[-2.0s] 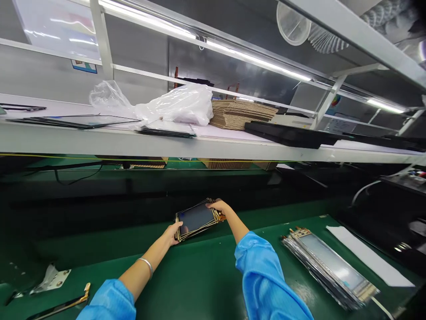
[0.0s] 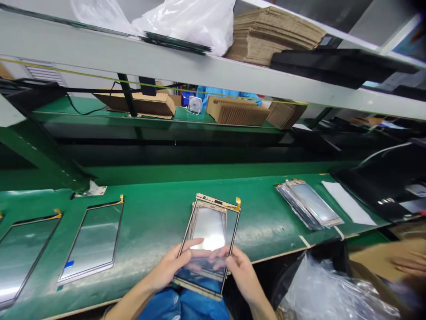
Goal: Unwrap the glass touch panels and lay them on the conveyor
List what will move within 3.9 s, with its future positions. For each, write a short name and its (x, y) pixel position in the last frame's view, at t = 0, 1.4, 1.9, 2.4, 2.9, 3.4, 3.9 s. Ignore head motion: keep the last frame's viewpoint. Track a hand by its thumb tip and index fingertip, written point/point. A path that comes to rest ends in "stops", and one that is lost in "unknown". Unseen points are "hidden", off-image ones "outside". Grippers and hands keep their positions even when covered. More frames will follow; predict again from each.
glass touch panel: (208, 246) (236, 273) (217, 292) (190, 244) (185, 279) (197, 263) (193, 212)
right hand: (229, 251)/(220, 254) (234, 231)/(233, 231) (249, 239)/(245, 244) (280, 277)/(285, 287) (225, 234)/(225, 240) (246, 276)/(248, 285) unknown

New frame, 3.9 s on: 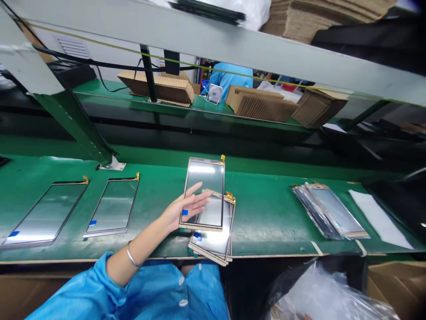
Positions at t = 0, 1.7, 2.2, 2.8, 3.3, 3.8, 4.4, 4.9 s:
glass touch panel: (204, 193) (167, 222) outside outside stops
glass touch panel: hidden hidden hidden (215, 225) (213, 221) (192, 244) (175, 253) (177, 241)
left hand: (198, 196)/(201, 184) (168, 221)/(176, 209) (0, 225)/outside (142, 202)/(146, 191) (202, 224)/(196, 200) (190, 231)/(199, 227) (184, 242)/(193, 242) (182, 223)/(191, 222)

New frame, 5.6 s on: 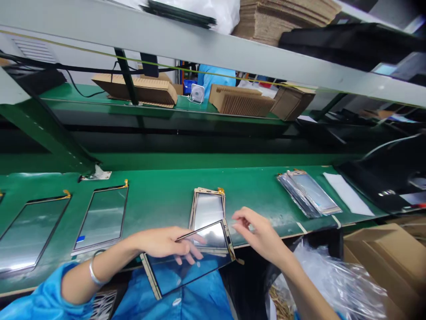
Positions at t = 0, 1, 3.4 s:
glass touch panel: (188, 259) (197, 214) (154, 215)
left hand: (196, 250)/(208, 243) (194, 208)/(197, 197) (149, 215)/(138, 197)
right hand: (237, 224)/(236, 225) (378, 307)/outside (220, 234)/(228, 245)

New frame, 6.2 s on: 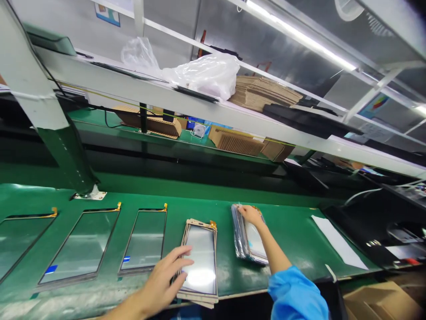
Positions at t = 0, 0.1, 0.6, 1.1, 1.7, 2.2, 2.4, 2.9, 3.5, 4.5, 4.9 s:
stack of film-wrapped touch panels: (252, 235) (252, 237) (256, 241) (259, 235) (260, 232) (265, 233) (258, 234) stops
glass touch panel: hidden hidden hidden hidden (258, 234) (259, 234) (262, 232) (263, 227) (254, 225) (254, 237) (253, 236)
left hand: (183, 275)/(196, 265) (197, 265)/(208, 258) (236, 209)/(236, 215) (243, 202)/(243, 208) (246, 204)/(244, 203) (248, 226)/(242, 210) (250, 226)/(242, 209) (250, 217)/(251, 222) (250, 219)/(249, 226) (245, 242)/(239, 245) (250, 243)/(241, 249)
right hand: (236, 207)/(241, 213) (236, 208)/(241, 215) (233, 221)/(238, 228) (248, 206)/(250, 216) (268, 227)/(272, 235) (267, 217)/(272, 222) (271, 211)/(274, 218) (276, 213)/(278, 225) (247, 245)/(248, 249) (273, 237)/(271, 241) (261, 248)/(257, 240)

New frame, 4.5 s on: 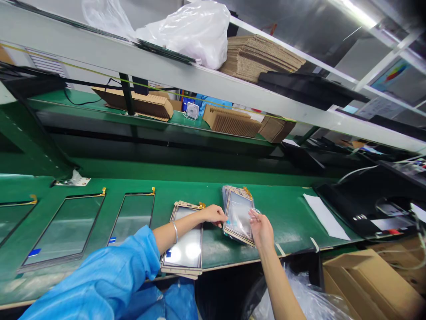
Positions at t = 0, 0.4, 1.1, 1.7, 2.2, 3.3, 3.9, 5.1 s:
glass touch panel: (240, 216) (238, 215) (247, 210) (237, 221) (207, 246) (176, 204) (184, 225) (186, 224)
glass touch panel: hidden hidden hidden hidden hidden (240, 210) (240, 210) (213, 214)
clear plastic film: hidden hidden hidden hidden (210, 245) outside (292, 280) hidden
left hand: (230, 220)/(224, 223) (233, 222)/(225, 227) (239, 205)/(234, 215) (240, 209)/(241, 220) (200, 252)/(201, 245) (175, 205)/(172, 195) (180, 218)/(176, 204) (191, 196)/(209, 201)
right hand: (257, 215)/(255, 219) (244, 226)/(241, 218) (257, 224)/(256, 228) (242, 230)/(242, 235) (252, 219)/(241, 225) outside (271, 264)/(275, 279) (215, 256)/(202, 242)

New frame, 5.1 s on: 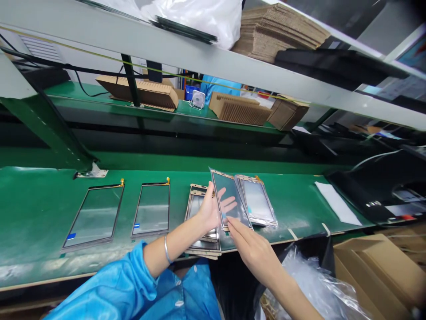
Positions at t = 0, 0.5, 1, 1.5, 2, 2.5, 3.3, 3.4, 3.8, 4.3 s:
glass touch panel: (230, 201) (228, 198) (227, 196) (240, 193) (233, 212) (230, 224) (202, 206) (214, 216) (204, 191) (204, 234)
clear plastic film: hidden hidden hidden (245, 192) (333, 193) (232, 205) (230, 222) (251, 226) outside (312, 257)
left hand: (209, 184)/(225, 189) (207, 181)/(222, 186) (208, 180)/(221, 185) (248, 211)/(234, 188) (227, 215)/(225, 207) (220, 220)/(217, 219) (222, 209)/(213, 207) (228, 209)/(218, 215) (205, 184)/(205, 185) (200, 222)/(203, 211)
right hand: (237, 238)/(224, 226) (238, 233)/(227, 223) (237, 231)/(228, 221) (239, 214)/(235, 214) (366, 198)/(355, 207) (272, 200)/(264, 208) (266, 218)/(257, 231) (295, 236)/(280, 247) outside (296, 244)/(301, 257)

